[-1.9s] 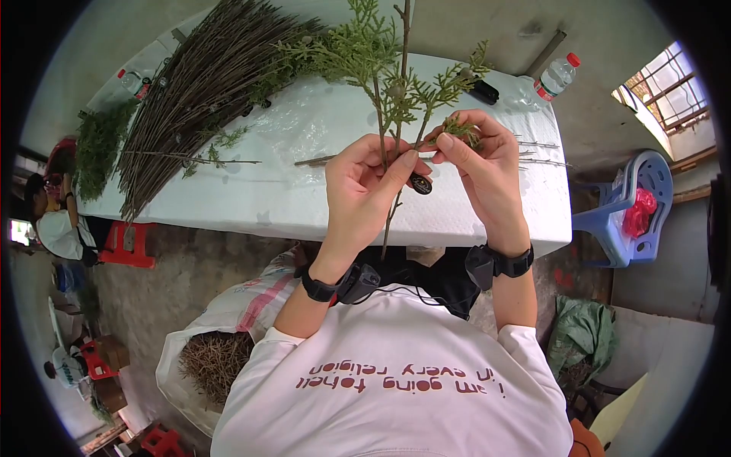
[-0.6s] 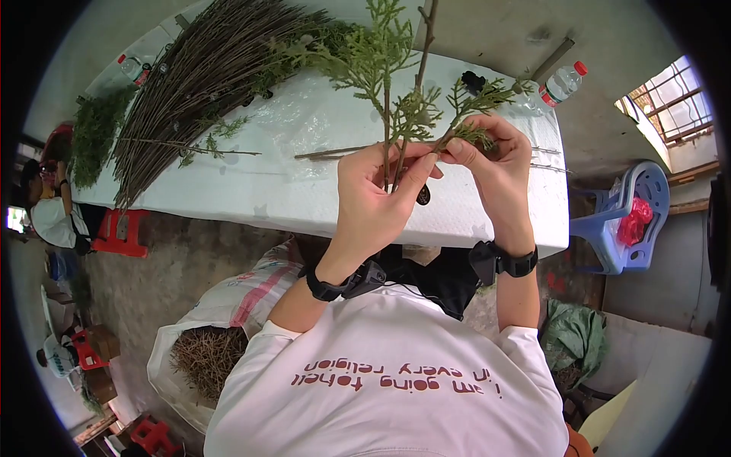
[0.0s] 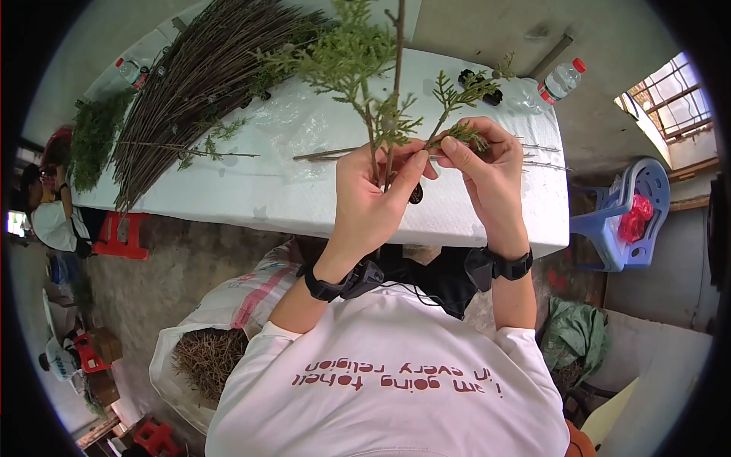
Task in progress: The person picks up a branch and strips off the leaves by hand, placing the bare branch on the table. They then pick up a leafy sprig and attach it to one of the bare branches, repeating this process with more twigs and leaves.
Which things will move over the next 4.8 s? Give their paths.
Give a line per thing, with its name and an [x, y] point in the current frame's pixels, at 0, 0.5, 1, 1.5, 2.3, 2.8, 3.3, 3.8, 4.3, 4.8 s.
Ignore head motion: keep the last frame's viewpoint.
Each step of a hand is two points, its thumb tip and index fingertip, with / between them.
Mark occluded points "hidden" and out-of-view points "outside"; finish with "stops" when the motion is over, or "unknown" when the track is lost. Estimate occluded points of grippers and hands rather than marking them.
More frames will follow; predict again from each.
small green cypress sprig: [465, 136] [462, 139] [462, 139] [462, 140] [461, 145] [466, 149] [468, 152] [470, 152] [471, 138] [461, 141]

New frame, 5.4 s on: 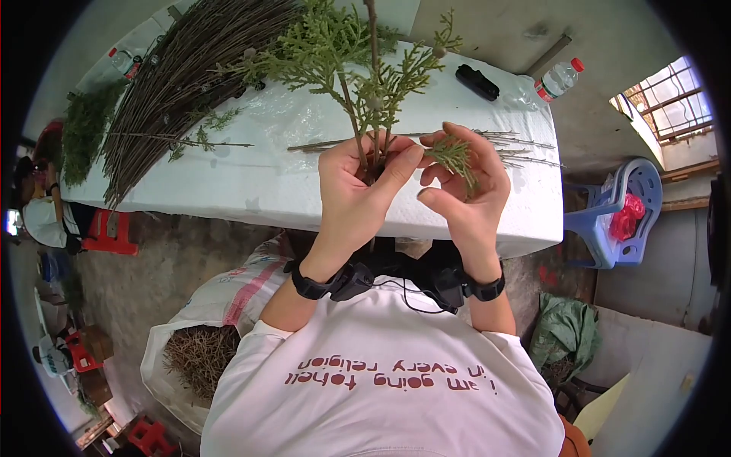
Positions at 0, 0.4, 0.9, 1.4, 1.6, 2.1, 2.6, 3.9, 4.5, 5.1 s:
branch with green cypress sprigs: [377, 120] [365, 117] [378, 123] [389, 126] [388, 127] [379, 132] [378, 134] [379, 135] [379, 134] [366, 119]
small green cypress sprig: [451, 154] [443, 166] [464, 145] [466, 137] [470, 148] [471, 152] [469, 153] [455, 159] [446, 159] [449, 136]
left hand: [417, 152]/[413, 149] [399, 153]/[399, 149] [407, 162]/[407, 153] [400, 164]/[400, 155] [403, 166]/[404, 158] [404, 165]/[407, 157] [403, 166]/[405, 158] [401, 162]/[402, 166] [392, 158]/[395, 160] [403, 149]/[406, 146]
right hand: [426, 179]/[439, 134] [397, 192]/[444, 126] [431, 150]/[446, 126] [435, 142]/[447, 122] [432, 143]/[448, 123] [426, 146]/[449, 127] [427, 144]/[447, 125] [414, 148]/[434, 132] [404, 150]/[424, 134] [420, 147]/[433, 118]

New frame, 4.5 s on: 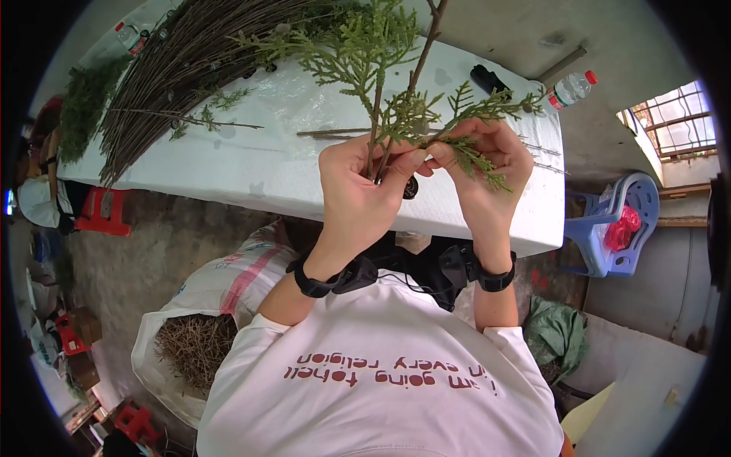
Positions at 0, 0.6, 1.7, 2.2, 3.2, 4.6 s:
branch with green cypress sprigs: [400, 126] [388, 109] [553, 302] [468, 283] hidden hidden
small green cypress sprig: [474, 158] [478, 135] hidden hidden hidden hidden
thin bare branch: [333, 137] [333, 137] [333, 137] [333, 137] [470, 137] [494, 207]
left hand: [419, 151]/[422, 154] [431, 143]/[433, 140] [467, 191]/[469, 186] [421, 183]/[423, 177] [375, 133]/[374, 132] [501, 211]/[521, 188]
right hand: [433, 145]/[454, 130] [449, 143]/[463, 116] [550, 302]/[548, 299] [457, 304]/[451, 307] [511, 192]/[504, 189] [448, 238]/[449, 234]

